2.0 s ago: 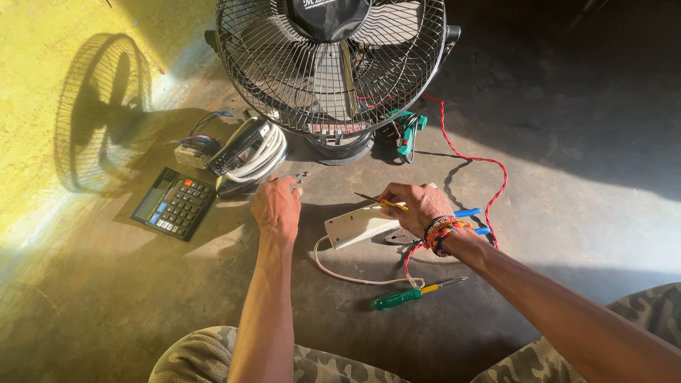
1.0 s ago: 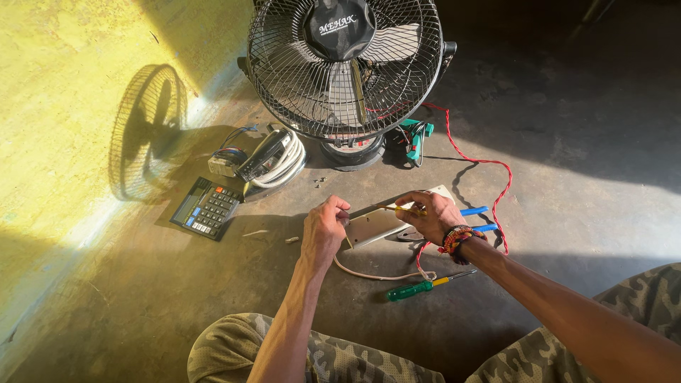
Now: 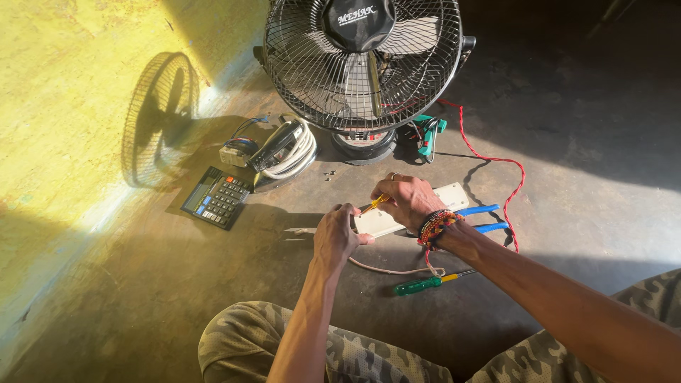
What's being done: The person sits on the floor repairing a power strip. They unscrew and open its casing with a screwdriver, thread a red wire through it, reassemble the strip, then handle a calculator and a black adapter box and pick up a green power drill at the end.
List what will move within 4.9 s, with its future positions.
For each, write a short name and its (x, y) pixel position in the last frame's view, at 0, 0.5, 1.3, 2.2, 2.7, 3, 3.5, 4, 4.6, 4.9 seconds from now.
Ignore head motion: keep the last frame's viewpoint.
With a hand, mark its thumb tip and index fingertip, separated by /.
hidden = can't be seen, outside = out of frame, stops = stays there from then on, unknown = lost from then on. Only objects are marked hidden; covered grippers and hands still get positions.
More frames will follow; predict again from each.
small yellow screwdriver: (375, 203) (361, 209) hidden hidden hidden hidden hidden hidden hidden (363, 203)
right hand: (380, 206)/(378, 197) (374, 205)/(363, 204) (358, 204)/(352, 188) (353, 208)/(361, 194) (350, 210)/(356, 195) (349, 213)/(357, 195) (352, 211)/(355, 190) (360, 209)/(356, 192) (350, 210)/(360, 190) (364, 209)/(364, 193)

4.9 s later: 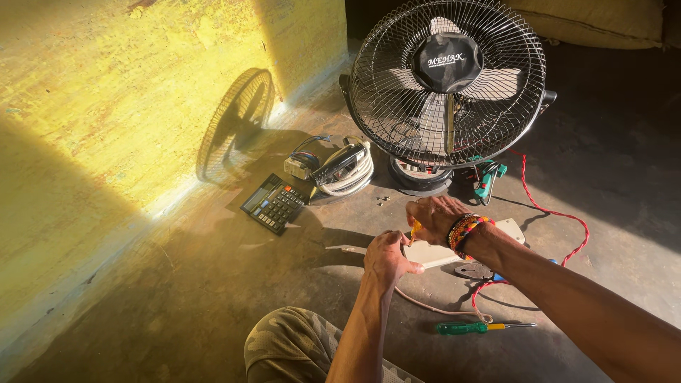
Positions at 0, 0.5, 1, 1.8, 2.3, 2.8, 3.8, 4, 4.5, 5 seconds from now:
small yellow screwdriver: (414, 230) (414, 232) (408, 229) (408, 229) (407, 228) (409, 226) (435, 232) (433, 231) (436, 239) (447, 236)
left hand: (421, 272)/(405, 244) (422, 272)/(405, 244) (422, 272)/(405, 246) (423, 272)/(408, 247) (424, 273)/(408, 243) (425, 271)/(411, 243) (401, 232)/(394, 225) (378, 206)/(380, 199) (392, 216)/(395, 215) (411, 244)/(412, 246)
right hand: (414, 237)/(416, 221) (404, 238)/(430, 226) (404, 241)/(415, 225) (399, 238)/(404, 223) (403, 238)/(417, 227) (404, 236)/(419, 226) (426, 233)/(442, 232) (424, 231)/(443, 228) (430, 239)/(445, 235) (435, 235)/(448, 230)

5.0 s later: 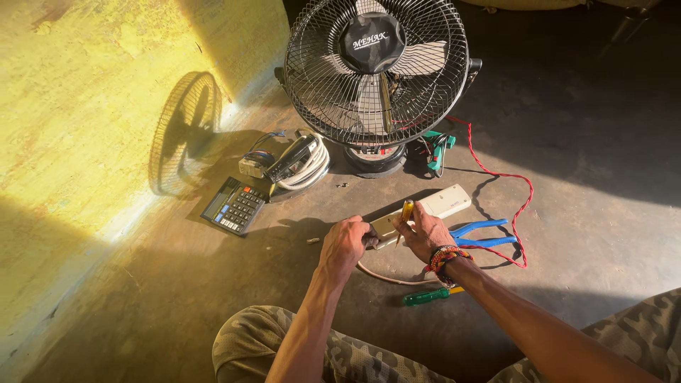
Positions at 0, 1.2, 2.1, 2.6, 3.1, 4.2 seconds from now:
small yellow screwdriver: (404, 219) (384, 223) (384, 234) (379, 235) hidden (384, 237)
left hand: (368, 233)/(371, 234) (381, 254)/(372, 225) stops
right hand: (392, 220)/(406, 213) (378, 231)/(382, 221) (383, 244)/(383, 231) (378, 238)/(378, 221) (366, 234)/(384, 210) (398, 232)/(388, 218)

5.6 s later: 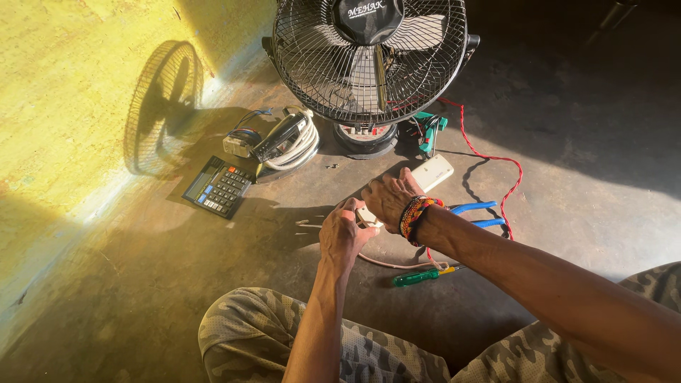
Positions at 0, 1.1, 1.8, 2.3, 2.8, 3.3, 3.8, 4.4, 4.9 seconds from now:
right hand: (389, 221)/(378, 200) (373, 217)/(379, 205) (368, 216)/(375, 205) (372, 214)/(381, 202) (377, 209)/(392, 206) (376, 210)/(371, 204) (386, 215)/(373, 196) (370, 213)/(377, 202) (374, 216)/(376, 198)

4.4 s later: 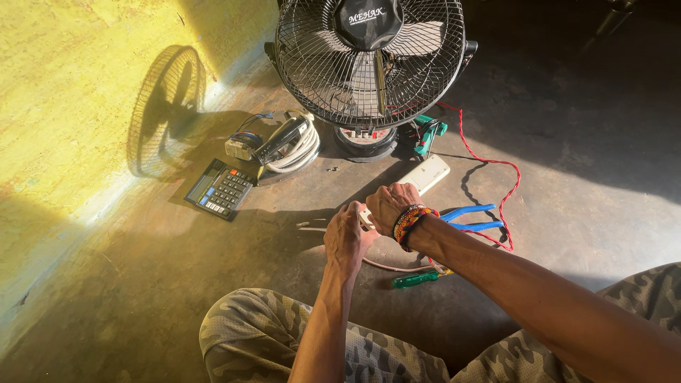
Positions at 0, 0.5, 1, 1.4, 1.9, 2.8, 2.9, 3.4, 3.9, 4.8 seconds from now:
white power strip: (404, 191) (404, 193) (406, 194) (406, 193) (406, 193) (402, 192) (401, 195) (401, 189) (386, 194) (382, 203)
small yellow screwdriver: hidden hidden hidden hidden hidden (414, 183) (417, 184) (411, 191) (426, 189) (400, 195)
left hand: (377, 231)/(361, 207) (380, 233)/(363, 209) (381, 233)/(366, 210) (380, 234)/(364, 213) (382, 233)/(363, 215) (367, 219)/(359, 218) (360, 215)/(356, 213) (375, 219)/(359, 200) (345, 216)/(346, 198) (338, 170)/(332, 161)
right hand: (371, 219)/(378, 208) (375, 221)/(376, 203) (390, 226)/(383, 205) (380, 216)/(375, 206) (381, 221)/(377, 204) (416, 186)/(433, 182) (418, 185)/(430, 178) (418, 197)/(428, 192) (428, 197)/(425, 176) (391, 209)/(403, 188)

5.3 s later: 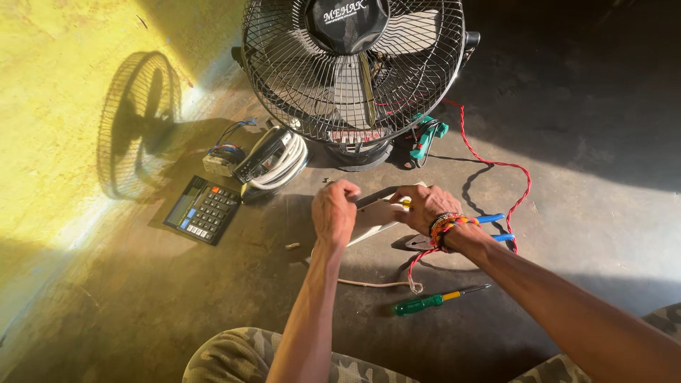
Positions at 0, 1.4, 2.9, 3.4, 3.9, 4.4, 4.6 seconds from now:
small yellow screwdriver: (402, 203) (407, 207) (382, 207) hidden hidden hidden hidden
left hand: (348, 196)/(352, 194) (387, 237)/(380, 205) (380, 239)/(374, 206) stops
right hand: (388, 217)/(394, 198) (425, 220)/(404, 202) (392, 215)/(389, 202) (399, 218)/(388, 207) (395, 216)/(387, 203) (384, 212)/(386, 197) (383, 213)/(403, 199)

